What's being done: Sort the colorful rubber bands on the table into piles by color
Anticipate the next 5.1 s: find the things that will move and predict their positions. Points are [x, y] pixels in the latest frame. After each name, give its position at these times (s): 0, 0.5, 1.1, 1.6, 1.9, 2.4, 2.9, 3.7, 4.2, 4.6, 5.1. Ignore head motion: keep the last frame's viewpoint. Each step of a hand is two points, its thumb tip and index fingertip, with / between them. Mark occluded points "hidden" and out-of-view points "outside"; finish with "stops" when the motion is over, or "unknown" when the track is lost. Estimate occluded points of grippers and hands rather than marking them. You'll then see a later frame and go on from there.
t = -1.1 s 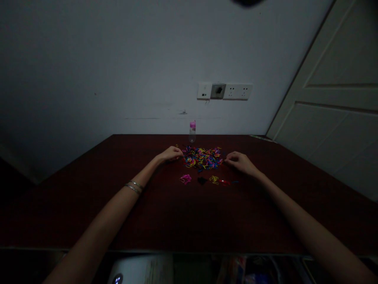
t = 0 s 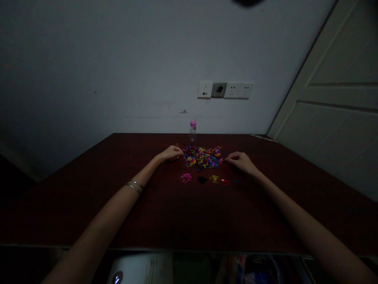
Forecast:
black rubber band: hidden [220, 155] [212, 161] [203, 177] hidden hidden hidden hidden hidden hidden hidden
pink rubber band: hidden hidden hidden hidden hidden hidden hidden [223, 160] [224, 160] [226, 158] [189, 170]
left hand: [183, 155]/[183, 157] [199, 154]/[198, 154] [205, 160]/[204, 161] [190, 154]/[192, 153] [184, 159]/[186, 158] [183, 162]/[185, 163] [210, 169]/[212, 171] [187, 143]/[187, 146] [176, 142]/[178, 145] [179, 143]/[180, 147] [183, 148]/[183, 149]
right hand: [227, 159]/[227, 162] [221, 154]/[220, 156] [213, 162]/[212, 163] [207, 178]/[205, 178] [209, 172]/[207, 174] [219, 161]/[217, 162] [226, 156]/[224, 158] [228, 160]/[224, 155] [228, 160]/[224, 157] [227, 157]/[223, 153] [191, 170]/[184, 167]

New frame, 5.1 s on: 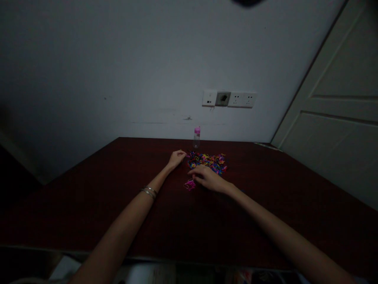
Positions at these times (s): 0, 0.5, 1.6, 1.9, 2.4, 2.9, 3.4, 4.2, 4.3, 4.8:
left hand: [187, 154]/[187, 156] [188, 156]/[187, 157] [186, 170]/[187, 171] [195, 168]/[196, 169] [229, 179]/[231, 181] [225, 170]/[223, 172] [177, 147]/[179, 152] [174, 149]/[177, 154] [175, 149]/[177, 154] [180, 153]/[181, 156]
right hand: [196, 177]/[188, 175] [213, 165]/[207, 164] [221, 164]/[216, 162] [222, 162]/[218, 161] [233, 160]/[228, 158] [231, 163]/[228, 160] [230, 167]/[225, 165] [220, 166]/[217, 165] [215, 170]/[212, 170] [211, 177]/[206, 178]

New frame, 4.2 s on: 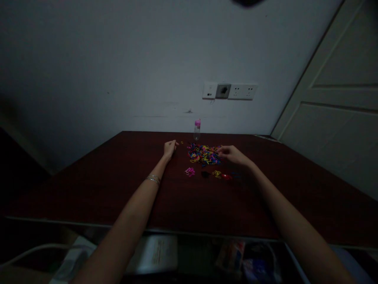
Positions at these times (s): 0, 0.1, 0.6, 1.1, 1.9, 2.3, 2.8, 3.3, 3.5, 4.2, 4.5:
red rubber band: hidden hidden hidden hidden hidden [185, 154] [184, 151] [219, 165] [224, 177] [226, 181] [226, 181]
left hand: [175, 141]/[178, 145] [176, 141]/[178, 145] [181, 145]/[182, 148] [186, 152]/[186, 153] [188, 155]/[187, 154] [185, 154]/[185, 154] [183, 150]/[184, 151] [216, 164]/[218, 165] [222, 174]/[224, 176] [183, 143]/[184, 147] [176, 143]/[178, 146]
right hand: [219, 156]/[216, 155] [214, 159]/[211, 159] [210, 165]/[205, 166] [219, 157]/[217, 158] [223, 156]/[219, 156] [224, 156]/[219, 155] [226, 156]/[222, 155] [228, 155]/[224, 154] [229, 156]/[225, 155] [225, 159]/[222, 156] [225, 158]/[223, 157]

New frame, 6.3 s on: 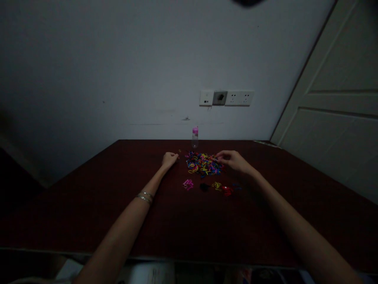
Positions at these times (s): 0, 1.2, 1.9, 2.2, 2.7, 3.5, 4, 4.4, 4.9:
pink rubber band: [216, 158] [191, 191] [191, 191] [191, 191] [191, 191] [191, 191] hidden hidden hidden
red rubber band: hidden hidden hidden hidden hidden [185, 158] [189, 154] [198, 158] [199, 158]
left hand: [177, 156]/[179, 159] [187, 158]/[188, 160] [186, 162]/[186, 162] [186, 161]/[186, 162] [184, 158]/[184, 158] [183, 158]/[184, 158] [187, 155]/[189, 153] [195, 158]/[199, 155] [195, 158]/[199, 155]
right hand: [218, 161]/[216, 159] [213, 165]/[209, 164] [226, 162]/[223, 161] [226, 162]/[223, 161] [226, 161]/[223, 161] [226, 162]/[223, 161] [220, 162]/[217, 162] [199, 162]/[197, 160] [204, 160]/[202, 160]

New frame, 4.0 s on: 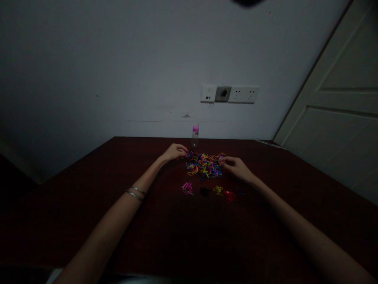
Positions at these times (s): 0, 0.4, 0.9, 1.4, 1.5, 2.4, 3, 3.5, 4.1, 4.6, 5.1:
red rubber band: [188, 154] [197, 158] [199, 158] [215, 174] [221, 179] [227, 191] hidden hidden hidden hidden hidden
left hand: [186, 155]/[189, 153] [194, 159]/[198, 156] [195, 159]/[199, 155] [213, 174]/[217, 172] [217, 180]/[221, 178] [223, 189]/[229, 189] [218, 191]/[221, 183] [220, 199]/[223, 187] [220, 196]/[222, 191] [219, 195]/[222, 193] [217, 180]/[220, 178]
right hand: [221, 164]/[218, 163] [199, 163]/[196, 161] [204, 161]/[202, 161] [218, 156]/[213, 153] [220, 156]/[216, 153] [222, 157]/[217, 156] [239, 188]/[230, 180] [244, 193]/[236, 192] [243, 191]/[235, 188] [233, 200]/[227, 196] [233, 193]/[229, 191]

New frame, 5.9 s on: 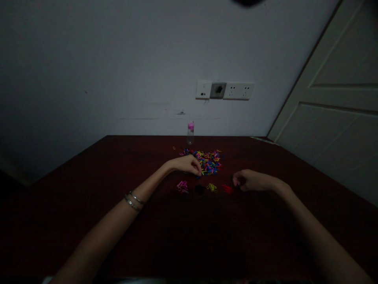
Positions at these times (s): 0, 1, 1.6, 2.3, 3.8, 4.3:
left hand: [200, 176]/[201, 176] [202, 184]/[204, 185] [180, 152]/[181, 154] [179, 154]/[181, 156] [182, 161]/[182, 160] [182, 160]/[181, 160]
right hand: [244, 190]/[238, 188] [236, 181]/[231, 180] [226, 171]/[221, 169] [225, 168]/[222, 167] [227, 162]/[226, 161] [228, 163]/[225, 161]

